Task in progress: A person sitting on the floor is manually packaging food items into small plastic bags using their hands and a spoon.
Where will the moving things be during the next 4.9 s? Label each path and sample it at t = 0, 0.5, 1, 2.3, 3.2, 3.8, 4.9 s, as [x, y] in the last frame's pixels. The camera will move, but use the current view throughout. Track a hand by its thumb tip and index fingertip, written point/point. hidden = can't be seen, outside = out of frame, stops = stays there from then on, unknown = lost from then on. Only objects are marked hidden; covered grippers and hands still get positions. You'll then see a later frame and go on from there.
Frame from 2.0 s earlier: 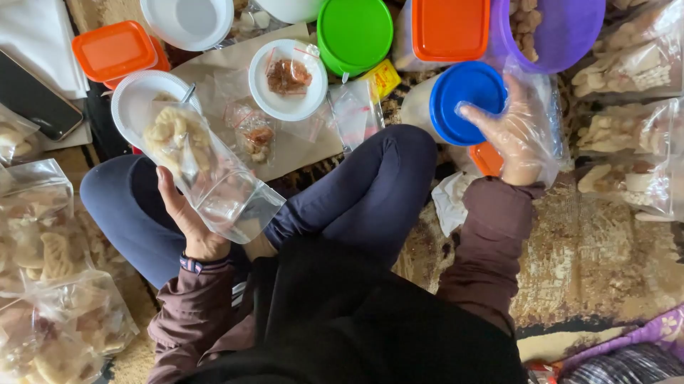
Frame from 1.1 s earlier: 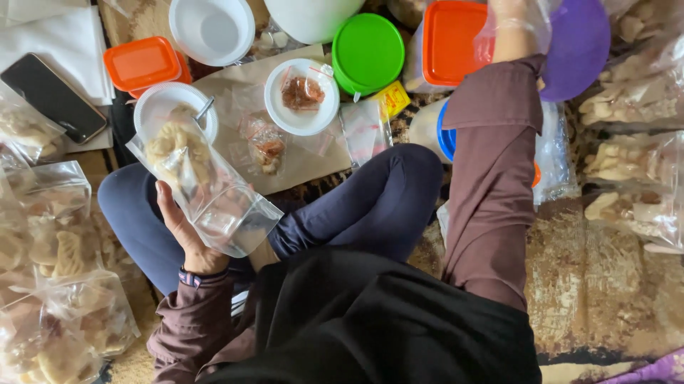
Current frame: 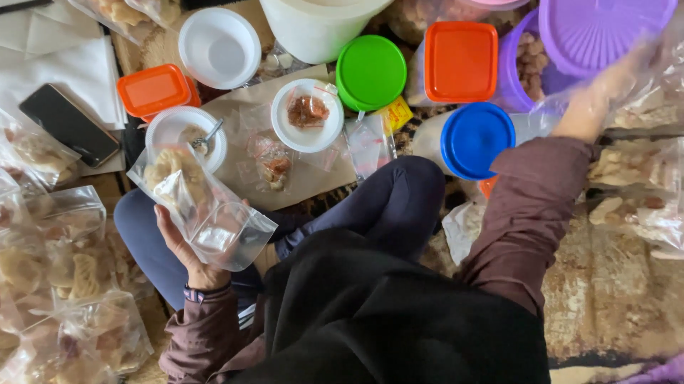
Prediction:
clear zip pouch of pale crackers: [199, 206] [252, 215] [226, 220] [187, 217] [168, 217] [142, 212] [213, 195]
round purple ribbed lid: [604, 26] [562, 52] [550, 54] stops
small packet of large white balls: [278, 62] [278, 62] [278, 62] hidden hidden hidden [276, 239]
left hand: [160, 210]/[198, 181] [216, 216]/[254, 195] [182, 219]/[229, 204] [138, 216]/[164, 183] [117, 224]/[143, 196] [101, 223]/[132, 194] [186, 199]/[205, 173]
right hand: [652, 26]/[671, 16] [605, 79]/[618, 73] [401, 174]/[414, 162] [362, 163]/[352, 153] [286, 90]/[288, 78] [292, 61]/[285, 46] [276, 249]/[270, 218]

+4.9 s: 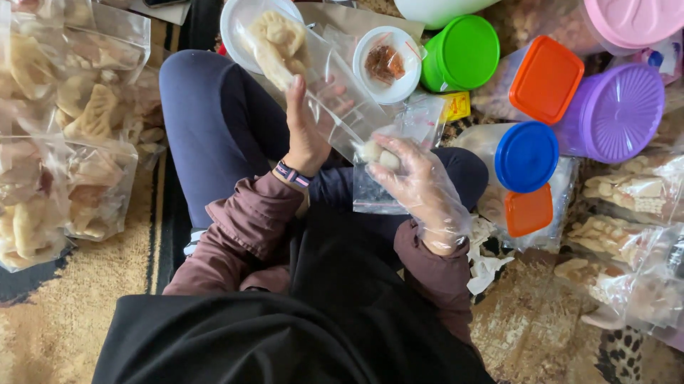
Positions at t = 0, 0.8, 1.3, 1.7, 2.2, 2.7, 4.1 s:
clear zip pouch of pale crackers: [315, 91] [306, 90] [298, 87] [310, 91] [314, 88] [313, 86] [231, 76]
small packet of large white balls: [379, 156] [298, 93] [288, 73] [282, 61] [307, 73] [309, 71] [216, 56]
left hand: [298, 79]/[312, 67] [308, 100]/[291, 79] [302, 100]/[287, 83] [288, 92]/[307, 82] [297, 88]/[321, 88] [306, 82]/[330, 86] [190, 64]/[232, 57]
right hand: [370, 167]/[377, 135] [311, 115]/[320, 75] [301, 94]/[312, 64] [305, 132]/[305, 102] [313, 120]/[313, 110] [316, 133]/[317, 126] [350, 107]/[354, 87]

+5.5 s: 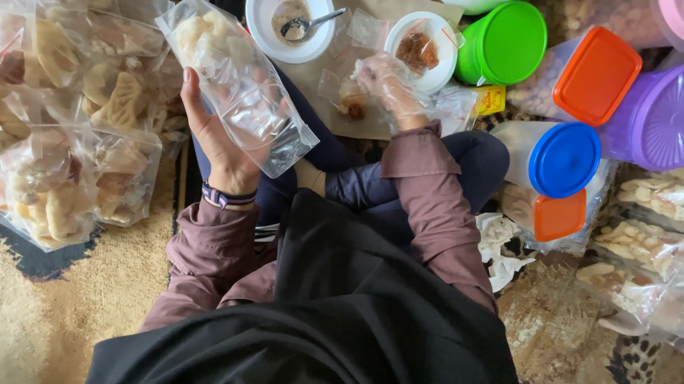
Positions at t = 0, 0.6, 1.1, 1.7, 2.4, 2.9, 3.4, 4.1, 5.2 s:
clear zip pouch of pale crackers: [235, 85] [266, 76] [296, 71] [288, 62] [295, 60] [291, 65] [266, 71] [245, 87] [244, 81]
small packet of large white balls: [217, 53] [243, 39] [281, 36] [282, 42] [292, 38] [275, 38] [255, 42] [238, 57] [233, 46]
small packet of yellow-orange snacks: [351, 98] [383, 94] [358, 134] [313, 109] [300, 85] hidden hidden hidden hidden
left hand: [189, 75]/[235, 51] [226, 62]/[256, 45] [274, 64]/[282, 44] [292, 78]/[265, 43] [303, 54]/[273, 35] [278, 42]/[274, 41] [231, 67]/[260, 50] [196, 72]/[254, 48] [183, 64]/[249, 43]
right hand: [364, 75]/[368, 83] [430, 73]/[430, 81] [383, 141]/[395, 127] [330, 132]/[319, 93] [324, 121]/[323, 83] [314, 116]/[304, 69] [369, 154]/[347, 141] [349, 88]/[346, 54] [339, 85]/[338, 95]

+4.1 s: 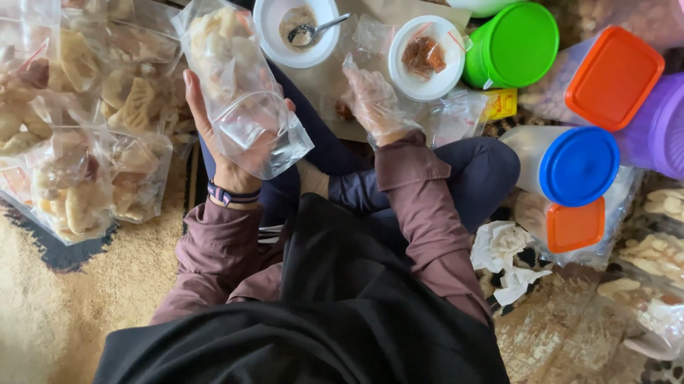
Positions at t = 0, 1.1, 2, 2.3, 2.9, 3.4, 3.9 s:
clear zip pouch of pale crackers: [237, 91] [235, 85] [249, 71] [224, 71] [214, 68] [211, 60] [219, 62]
small packet of large white balls: [230, 62] [225, 52] [233, 45] [204, 48] [196, 49] [199, 44] [201, 41]
small packet of tiny white balls: hidden hidden [304, 121] [285, 127] [273, 112] [279, 128] [295, 113]
left hand: [188, 76]/[247, 53] [176, 69]/[241, 48] [209, 67]/[242, 46] [187, 76]/[218, 49] [198, 86]/[220, 52] [217, 88]/[236, 58] [217, 80]/[226, 46]
right hand: [352, 91]/[348, 58] [338, 88]/[338, 99] [309, 156]/[320, 152] [296, 157]/[301, 161] [291, 135]/[298, 138] [303, 152]/[312, 147] [312, 132]/[316, 132]

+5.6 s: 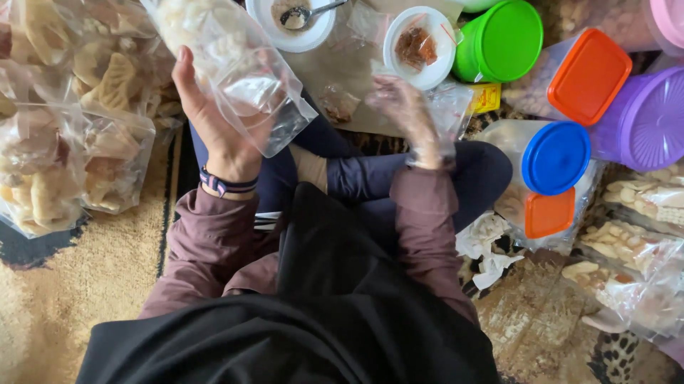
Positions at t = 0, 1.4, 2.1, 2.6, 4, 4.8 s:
clear zip pouch of pale crackers: [230, 64] [321, 69] [328, 54] [331, 50] [316, 50] [323, 48]
small packet of large white balls: [212, 30] [312, 36] [321, 24] [323, 22] [305, 21] [313, 19]
small packet of yellow-orange snacks: hidden hidden [305, 66] [305, 63] [291, 60] hidden
small packet of tiny white balls: [230, 51] [336, 71] [352, 58] [353, 54] [337, 48] [341, 46]
small packet of reddish snacks: [339, 105] [373, 131] [362, 112] [359, 105] [357, 86] [349, 82]
left hand: [185, 53]/[225, 35] [317, 70]/[315, 49] [345, 62]/[314, 37] [340, 67]/[326, 47] [308, 53]/[318, 49] [312, 50]/[350, 52]
right hand: [367, 103]/[374, 80] [387, 138]/[398, 124] [343, 117]/[348, 84] [336, 119]/[343, 93] [357, 118]/[356, 106] [351, 108]/[360, 75]

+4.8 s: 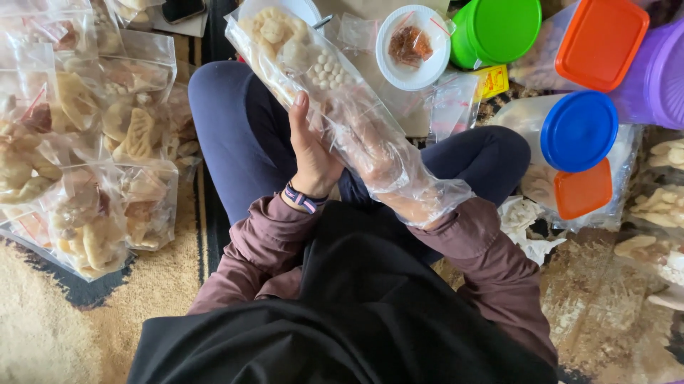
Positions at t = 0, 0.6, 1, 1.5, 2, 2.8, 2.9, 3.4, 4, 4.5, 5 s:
clear zip pouch of pale crackers: [310, 77] [309, 69] [308, 68] [302, 75] [295, 79] [241, 164] [244, 168] [230, 174] [237, 190] [329, 143] [375, 137]
small packet of large white balls: [296, 53] [291, 43] [290, 46] [283, 54] [274, 62] hidden hidden hidden hidden hidden hidden
small packet of tiny white balls: [327, 71] [324, 60] [323, 61] [313, 69] [310, 68] [231, 152] [231, 154] [231, 171] [231, 187] [315, 160] [359, 138]
small packet of reddish snacks: [337, 107] [337, 98] [339, 91] [335, 98] [338, 103] [264, 167] [263, 170] [260, 173] [258, 176] [340, 144] [388, 130]
left hand: [298, 83]/[338, 74] [287, 73]/[321, 61] [291, 86]/[318, 66] [283, 93]/[314, 70] [274, 107]/[315, 71] [254, 206]/[243, 166] [264, 197]/[260, 149] [278, 197]/[261, 147] [256, 210]/[225, 166] [342, 179]/[302, 131] [374, 162]/[347, 131]
right hand: [341, 131]/[344, 100] [336, 127]/[327, 103] [335, 133]/[327, 109] [326, 154]/[320, 131] [335, 167]/[328, 132] [277, 178]/[255, 168] [278, 176]/[255, 170] [304, 194]/[277, 169] [265, 176]/[253, 155] [359, 154]/[358, 123] [378, 146]/[393, 128]

